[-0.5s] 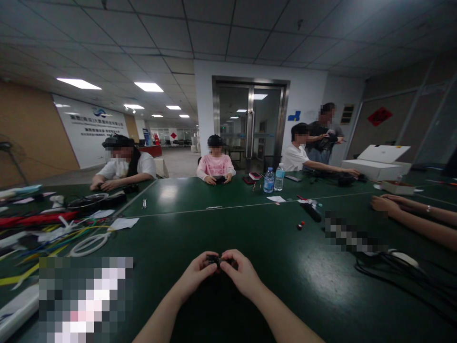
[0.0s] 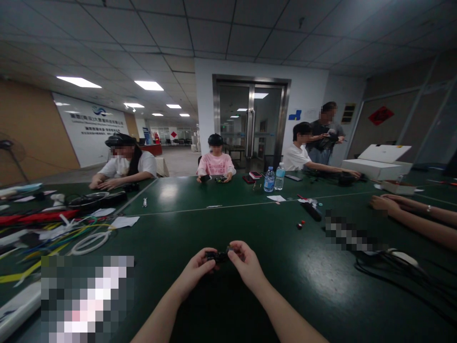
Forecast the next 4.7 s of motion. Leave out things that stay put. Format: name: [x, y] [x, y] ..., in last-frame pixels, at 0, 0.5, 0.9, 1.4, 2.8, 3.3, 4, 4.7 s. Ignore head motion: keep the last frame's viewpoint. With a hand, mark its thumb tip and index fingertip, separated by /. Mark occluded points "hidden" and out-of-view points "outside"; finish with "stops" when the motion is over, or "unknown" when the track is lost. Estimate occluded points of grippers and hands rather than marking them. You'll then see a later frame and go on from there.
tiny memory card: [228, 249] [241, 241] [252, 236] [243, 236] hidden hidden hidden hidden
right hand: [229, 252]/[228, 247] [244, 242]/[239, 241] [256, 237]/[250, 235] [245, 239]/[242, 237] [222, 267]/[220, 261] [224, 265]/[218, 253] [225, 261]/[223, 250] [226, 259]/[223, 252]

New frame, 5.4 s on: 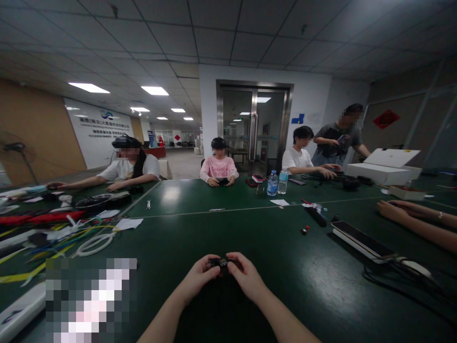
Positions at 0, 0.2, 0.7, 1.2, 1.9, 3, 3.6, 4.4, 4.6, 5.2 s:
tiny memory card: hidden hidden hidden hidden [233, 251] [257, 238] [255, 238] [233, 253] hidden hidden
right hand: [229, 264]/[225, 257] [229, 263]/[226, 257] [229, 263]/[225, 257] [227, 269]/[224, 262] [235, 254]/[233, 250] [259, 240]/[260, 234] [255, 242]/[256, 236] [234, 256]/[233, 249] [228, 263]/[226, 257] [226, 271]/[223, 264]

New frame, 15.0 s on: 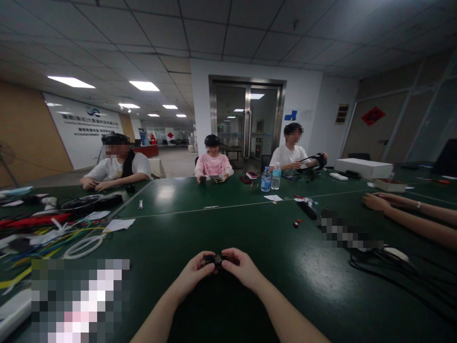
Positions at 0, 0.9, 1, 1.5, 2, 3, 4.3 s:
right hand: [223, 263]/[221, 254] [223, 263]/[222, 252] [222, 263]/[221, 252] [220, 268]/[217, 260] [220, 269]/[218, 262] [220, 269]/[218, 261] [242, 241]/[239, 234]

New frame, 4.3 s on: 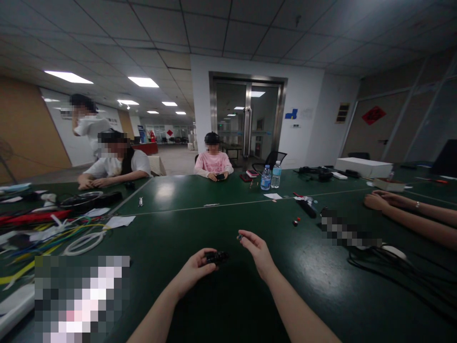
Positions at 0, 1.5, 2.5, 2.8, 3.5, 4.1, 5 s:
right hand: [242, 238]/[239, 231] [220, 266]/[217, 258] [223, 262]/[221, 247] [224, 262]/[222, 247] [224, 260]/[222, 248] [224, 260]/[222, 248] [224, 260]/[220, 254]

